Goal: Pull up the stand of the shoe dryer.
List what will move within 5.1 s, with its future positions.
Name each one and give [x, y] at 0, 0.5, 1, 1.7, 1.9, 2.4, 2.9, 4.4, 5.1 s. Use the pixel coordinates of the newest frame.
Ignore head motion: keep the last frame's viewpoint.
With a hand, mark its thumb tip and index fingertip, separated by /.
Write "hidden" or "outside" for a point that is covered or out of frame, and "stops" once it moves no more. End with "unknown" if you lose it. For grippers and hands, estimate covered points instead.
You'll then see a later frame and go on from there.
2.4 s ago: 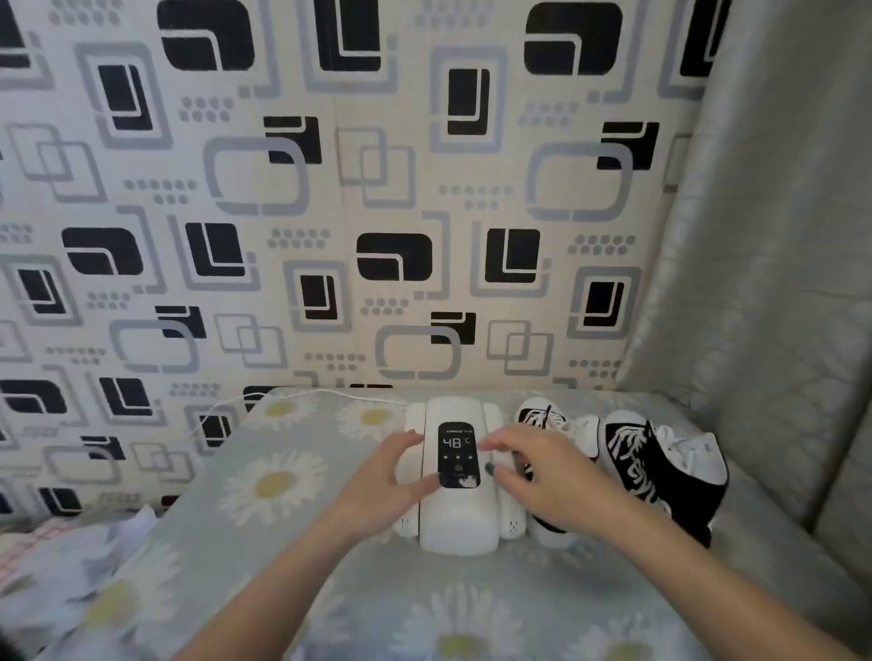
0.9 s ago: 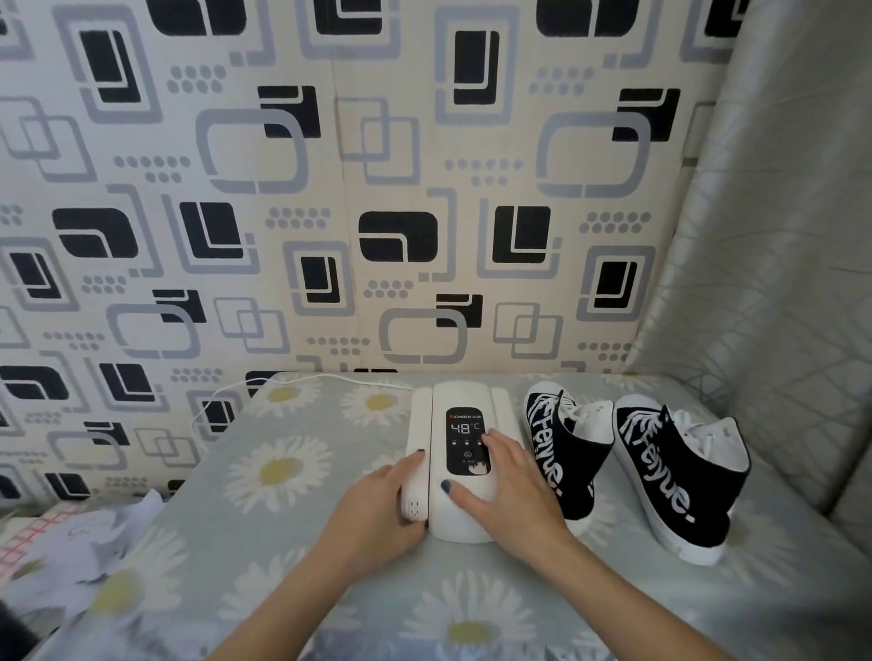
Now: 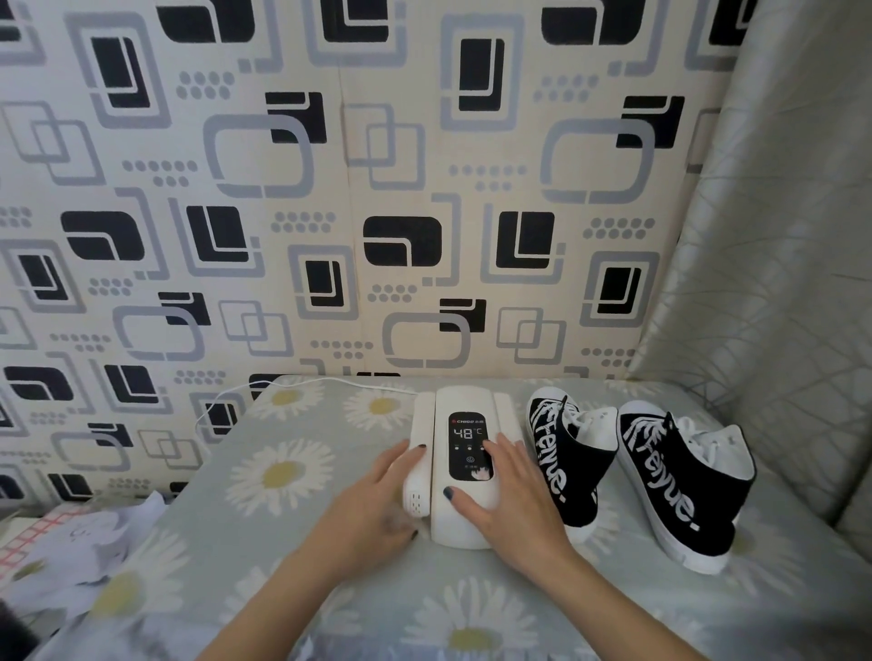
white shoe dryer arm: [420, 458] [420, 457] [420, 450] [420, 443] [419, 442] [420, 431] [420, 428] [420, 396] [422, 376]
left hand: [417, 523]/[422, 442] [419, 513]/[427, 450] [419, 500]/[426, 437] [426, 493]/[419, 431] [426, 487]/[420, 424] [427, 470]/[419, 407] [429, 461]/[420, 407] [427, 406]/[423, 376] [426, 357]/[417, 341]

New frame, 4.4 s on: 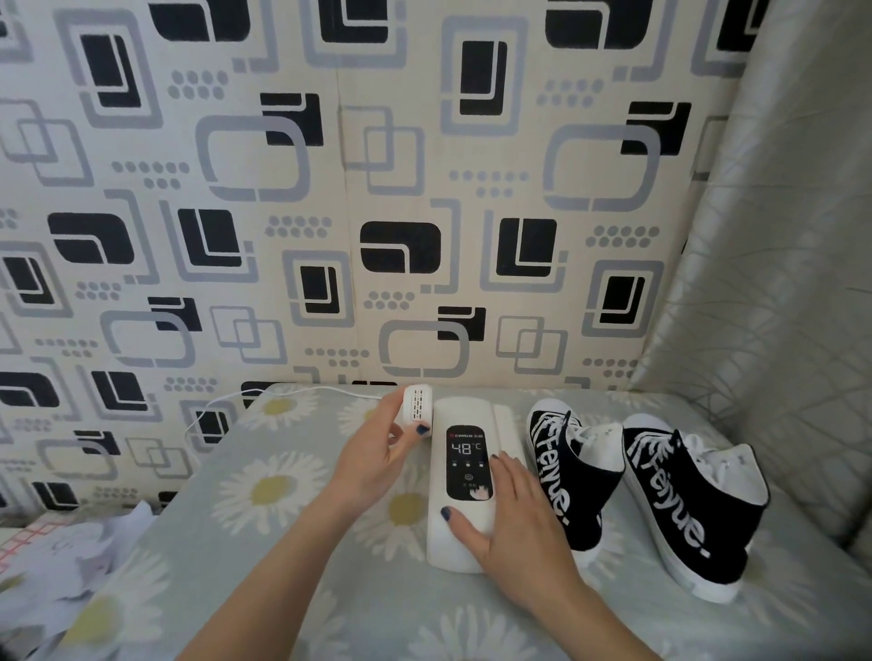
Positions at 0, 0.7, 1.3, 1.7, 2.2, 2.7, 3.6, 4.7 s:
white shoe dryer arm: [417, 410] [419, 389] [421, 376] [423, 371] stops
left hand: [424, 422]/[420, 389] [423, 370]/[414, 352] [423, 336]/[416, 337] [423, 324]/[421, 333] [422, 314]/[424, 337] [423, 306]/[424, 335] [426, 324]/[420, 350] [480, 496]/[438, 439]
right hand: [450, 504]/[496, 445] [449, 504]/[494, 446] [451, 504]/[495, 447] [450, 505]/[494, 448] [449, 505]/[493, 446] [450, 506]/[494, 447] [448, 505]/[491, 447] [512, 532]/[499, 448]

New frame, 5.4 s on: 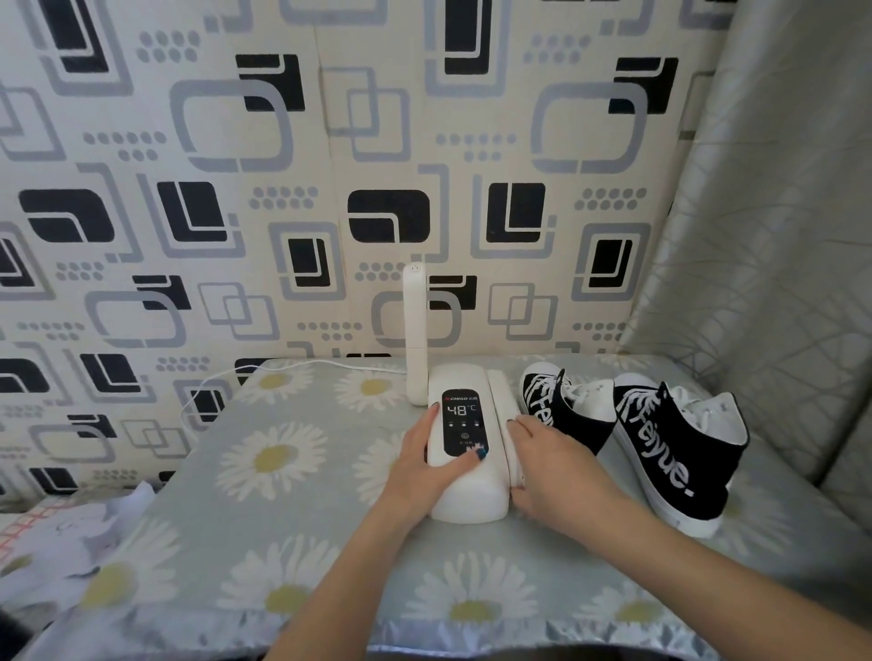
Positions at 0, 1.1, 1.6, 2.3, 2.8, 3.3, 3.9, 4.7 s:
white shoe dryer arm: [507, 425] [508, 417] [507, 411] [508, 393] [506, 367] [507, 363] [505, 350] [500, 334]
right hand: [511, 480]/[507, 426] [523, 456]/[509, 401] [516, 458]/[499, 396] [519, 422]/[509, 378] [515, 377]/[513, 338] [521, 370]/[517, 328] [519, 335]/[512, 306] [511, 293]/[506, 266]

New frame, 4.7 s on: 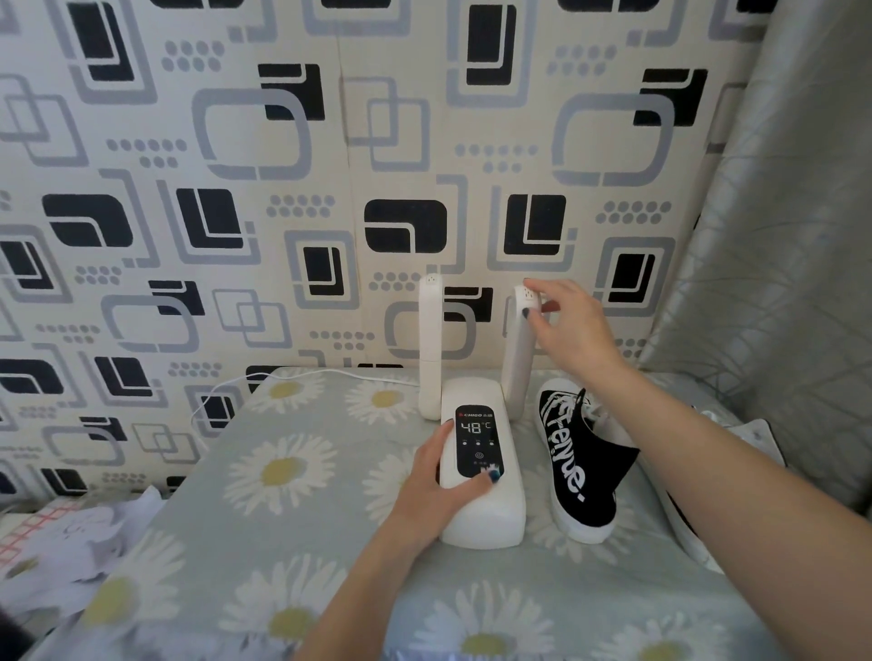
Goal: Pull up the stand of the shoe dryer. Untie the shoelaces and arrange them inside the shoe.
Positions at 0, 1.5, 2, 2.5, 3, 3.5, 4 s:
black high-top sneaker with white laces: [585, 457] [585, 457] [585, 457] [593, 466] [608, 495] [606, 558] [650, 598]
left hand: [500, 474]/[458, 414] [499, 476]/[456, 414] [493, 472]/[452, 416] [494, 473]/[454, 417] [492, 473]/[451, 417] [494, 461]/[472, 421] [605, 521]/[583, 500]
right hand: [530, 308]/[525, 280] [526, 299]/[525, 264] [593, 408]/[588, 380] [603, 425]/[589, 413] [608, 445]/[591, 444] [595, 504]/[583, 490] [608, 555]/[589, 494]

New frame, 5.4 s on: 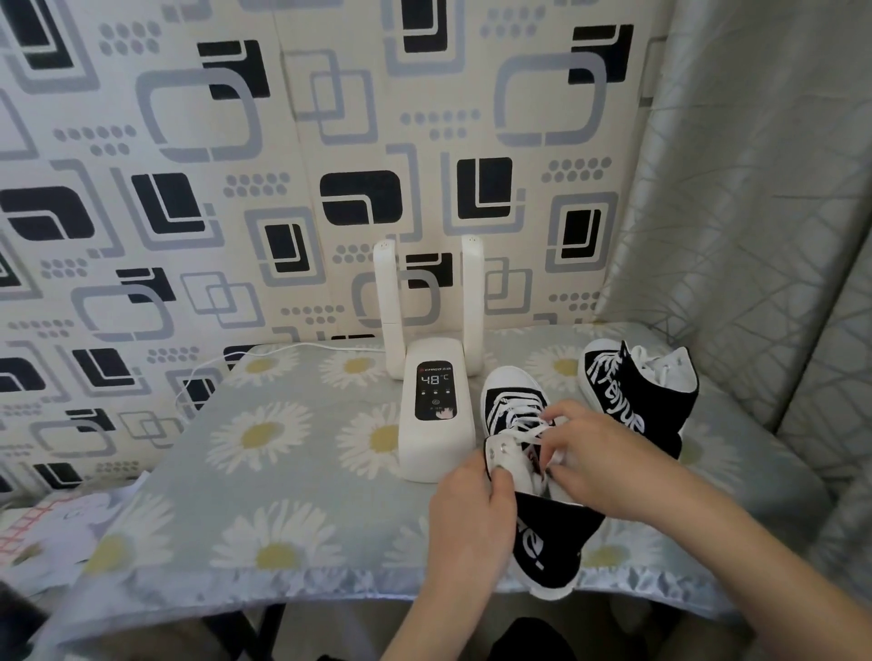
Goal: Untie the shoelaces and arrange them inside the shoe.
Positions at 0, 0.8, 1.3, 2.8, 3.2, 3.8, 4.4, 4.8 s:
left hand: [496, 461]/[509, 471] [532, 394]/[551, 405] [535, 393]/[546, 422] [515, 398]/[525, 407] [486, 356]/[487, 354] [435, 379]/[435, 375] [458, 387]/[465, 447] [508, 370]/[486, 375]
right hand: [545, 457]/[536, 469] [570, 397]/[548, 386] [544, 395]/[528, 375] [548, 391]/[536, 381] [546, 372]/[539, 377] [611, 319]/[595, 300] [548, 370]/[533, 366] [573, 396]/[558, 387]

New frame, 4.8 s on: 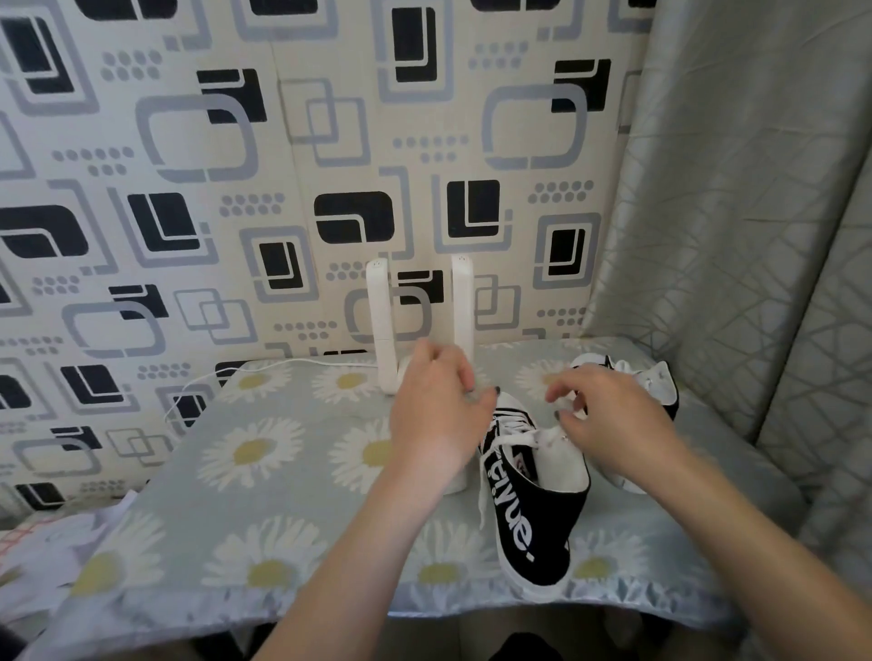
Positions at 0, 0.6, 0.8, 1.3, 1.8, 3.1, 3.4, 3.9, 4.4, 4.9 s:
left hand: [496, 385]/[475, 390] [498, 432]/[500, 439] [503, 447]/[491, 442] [499, 456]/[497, 454] [497, 456]/[497, 456] [498, 463]/[495, 460] [501, 462]/[496, 459] [495, 463]/[488, 462] [501, 457]/[490, 453] [493, 460]/[487, 457]
right hand: [559, 409]/[544, 401] [525, 465]/[518, 476] [520, 459]/[515, 467] [510, 432]/[509, 434] [511, 436]/[511, 436] [512, 473]/[506, 450] [522, 460]/[512, 448] [514, 467]/[517, 467] [512, 473]/[517, 461] [512, 474]/[525, 484]

